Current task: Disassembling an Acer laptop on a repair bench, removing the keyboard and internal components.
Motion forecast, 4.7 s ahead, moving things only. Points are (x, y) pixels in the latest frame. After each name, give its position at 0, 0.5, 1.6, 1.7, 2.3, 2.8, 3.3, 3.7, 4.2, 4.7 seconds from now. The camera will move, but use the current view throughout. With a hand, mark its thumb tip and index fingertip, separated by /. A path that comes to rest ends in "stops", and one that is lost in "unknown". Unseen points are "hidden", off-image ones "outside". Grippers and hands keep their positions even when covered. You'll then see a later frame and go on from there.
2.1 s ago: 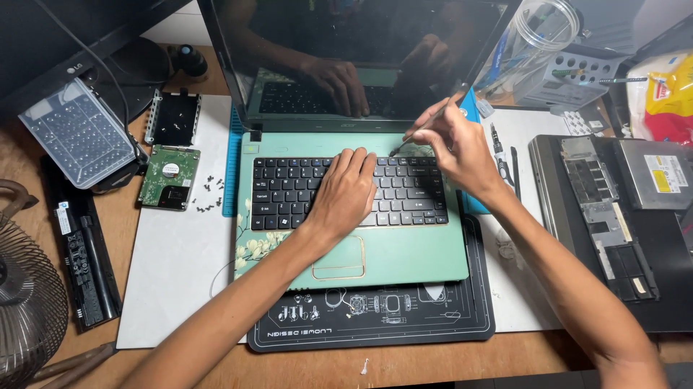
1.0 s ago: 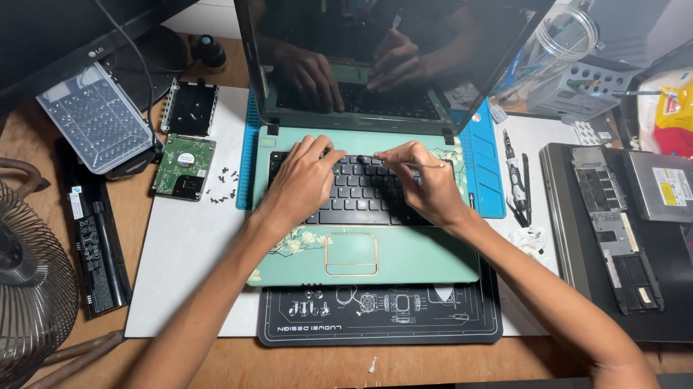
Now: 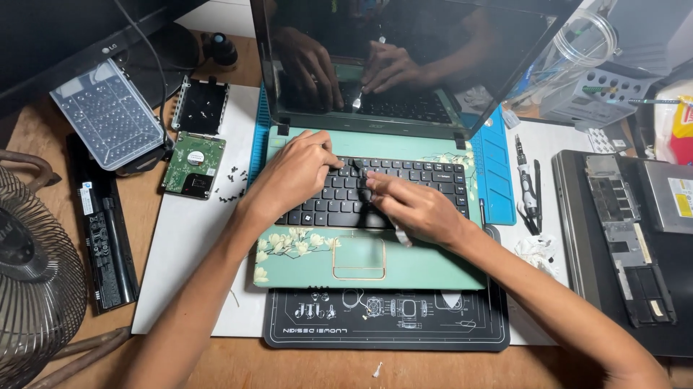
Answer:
metal pry tool: (381, 205) (376, 216) (350, 202) (347, 207) (370, 156) (364, 109) (377, 113) (381, 111) (432, 93) (429, 149)
left hand: (320, 162)/(336, 172) (313, 157)/(330, 166) (306, 152)/(321, 158) (308, 152)/(324, 158) (310, 155)/(326, 159) (315, 156)/(327, 156) (329, 159)/(332, 156) (334, 160)/(333, 159) (334, 158)/(333, 156) (337, 150)/(332, 158)
right hand: (375, 199)/(376, 203) (375, 213)/(378, 219) (346, 200)/(347, 203) (341, 207)/(343, 208) (359, 158)/(355, 162) (349, 123)/(350, 115) (362, 121)/(363, 116) (364, 121)/(365, 115) (419, 107)/(416, 100) (441, 154)/(441, 161)

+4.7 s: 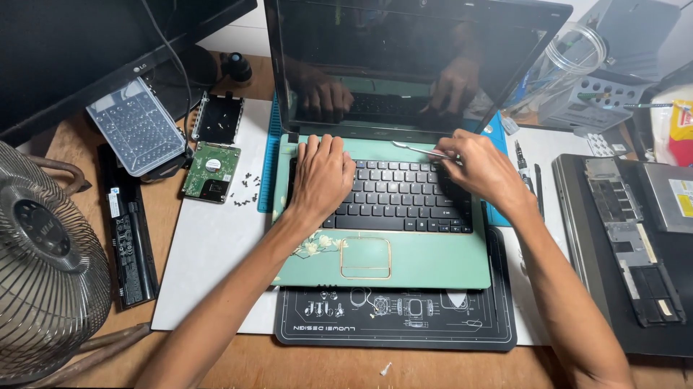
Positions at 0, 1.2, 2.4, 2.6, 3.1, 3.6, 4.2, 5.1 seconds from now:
metal pry tool: (431, 152) (448, 152) (451, 148) (455, 147) (491, 192) (485, 269) (480, 206) (436, 164)
black laptop keyboard with silver back: (379, 196) (382, 193) (382, 189) (384, 188) (388, 202) (389, 234) (386, 245) (383, 244)
left hand: (344, 155)/(339, 162) (343, 154)/(335, 164) (341, 147)/(320, 153) (341, 146)/(319, 153) (348, 196)/(315, 184) (343, 259)/(321, 244) (335, 290)/(320, 266) (382, 302)/(387, 215)
right hand: (442, 157)/(443, 163) (447, 160)/(456, 173) (448, 158)/(457, 168) (449, 157)/(457, 166) (484, 200)/(491, 191) (479, 256)/(478, 248) (485, 212)/(481, 202) (457, 175)/(447, 163)

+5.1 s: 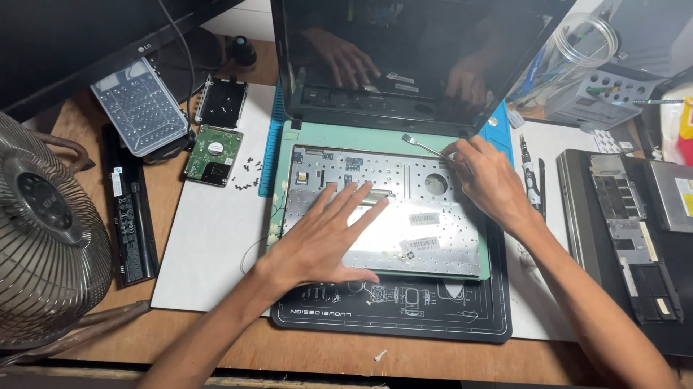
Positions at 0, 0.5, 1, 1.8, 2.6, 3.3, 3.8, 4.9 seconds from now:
left hand: (378, 289)/(387, 203) (385, 286)/(386, 212) (383, 288)/(382, 215) (373, 287)/(366, 228) (367, 287)/(364, 233) (357, 285)/(378, 216) (350, 282)/(382, 216) (348, 280)/(363, 231)
right hand: (460, 166)/(449, 154) (389, 194)/(383, 184) (392, 196)/(379, 186) (397, 201)/(386, 198) (396, 201)/(385, 198) (390, 188)/(382, 191) (389, 190)/(382, 190) (399, 204)/(388, 201)

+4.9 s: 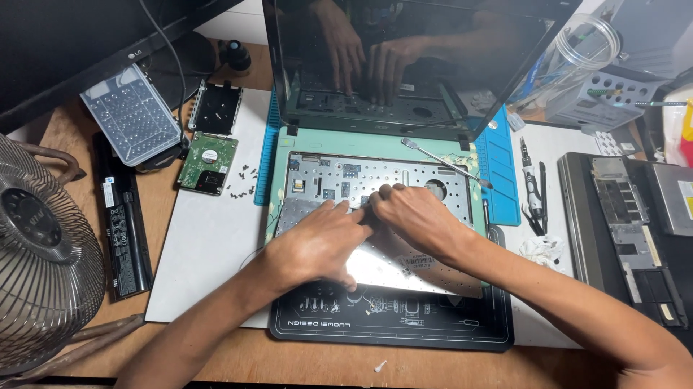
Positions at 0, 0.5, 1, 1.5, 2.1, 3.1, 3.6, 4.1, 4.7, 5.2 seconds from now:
black laptop keyboard with silver back: (377, 249) (376, 250) (376, 252) (380, 251) (385, 250) (643, 237) (636, 245) stops
black screwdriver with blue cap: (486, 213) (486, 213) (486, 213) (486, 213) (486, 213) (486, 213) (486, 213) (493, 221) (513, 165) (434, 133)
left hand: (347, 291)/(361, 240) (349, 291)/(360, 239) (344, 292)/(371, 235) (345, 283)/(371, 235) (368, 253)/(374, 223) (625, 241)/(632, 212) (493, 189)/(492, 172) (385, 172)/(383, 162) (355, 185)/(334, 189) (354, 189)/(332, 186)
right hand: (399, 211)/(386, 208) (396, 211)/(387, 213) (401, 211)/(385, 215) (392, 301)/(385, 205) (406, 309)/(387, 233) (609, 263)/(675, 232) (547, 231)/(544, 220) (492, 239)/(498, 214) (510, 157)/(517, 137) (439, 133)/(463, 92)

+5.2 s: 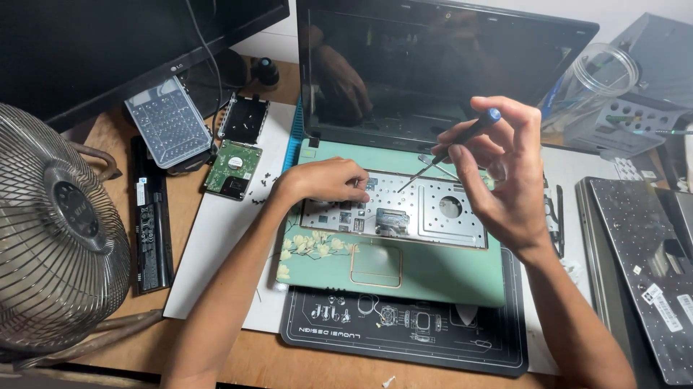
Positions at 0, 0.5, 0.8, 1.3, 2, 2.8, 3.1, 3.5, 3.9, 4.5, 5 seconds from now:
black screwdriver with blue cap: (449, 149) (433, 157) (432, 156) (422, 160) (394, 194) (396, 192) (399, 195) (407, 202) stops
left hand: (368, 200)/(347, 196) (365, 197)/(351, 199) (362, 197)/(353, 199) (361, 196)/(356, 201) (360, 197)/(356, 201) (359, 197)/(356, 202) (357, 202)/(358, 204) (368, 216)/(370, 215) (370, 220)/(375, 221) (376, 228)/(383, 229) (374, 232)/(384, 230)
right hand: (454, 149)/(478, 111) (437, 158)/(472, 125) (434, 158)/(471, 127) (422, 159)/(455, 129) (395, 195)/(414, 163) (397, 195)/(416, 164) (400, 194)/(415, 162) (413, 202)/(427, 190) (417, 196)/(427, 184) (415, 207)/(430, 187) (403, 213)/(422, 184)

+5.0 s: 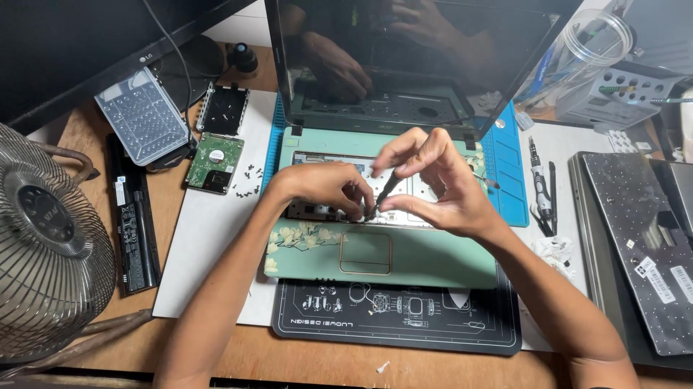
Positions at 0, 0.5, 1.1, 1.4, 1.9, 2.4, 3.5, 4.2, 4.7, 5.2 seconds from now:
black screwdriver with blue cap: (388, 188) (387, 186) (389, 183) (388, 187) (388, 176) (429, 134) (525, 164) (535, 171) (518, 197) (518, 197)
left hand: (361, 221)/(371, 218) (360, 221)/(373, 219) (359, 220)/(376, 217) (360, 220)/(372, 221) (359, 218)/(366, 219) (367, 185)/(367, 189) (378, 181)/(389, 170) (388, 211)/(384, 212) (383, 211)/(379, 215) (361, 203)/(377, 214)
right hand: (385, 202)/(401, 170) (392, 193)/(403, 168) (392, 195)/(409, 165) (385, 200)/(407, 172) (398, 175)/(410, 153) (447, 118)/(483, 94) (525, 172)/(522, 148) (536, 161)/(528, 149) (546, 229)/(546, 228) (551, 184)/(557, 180)

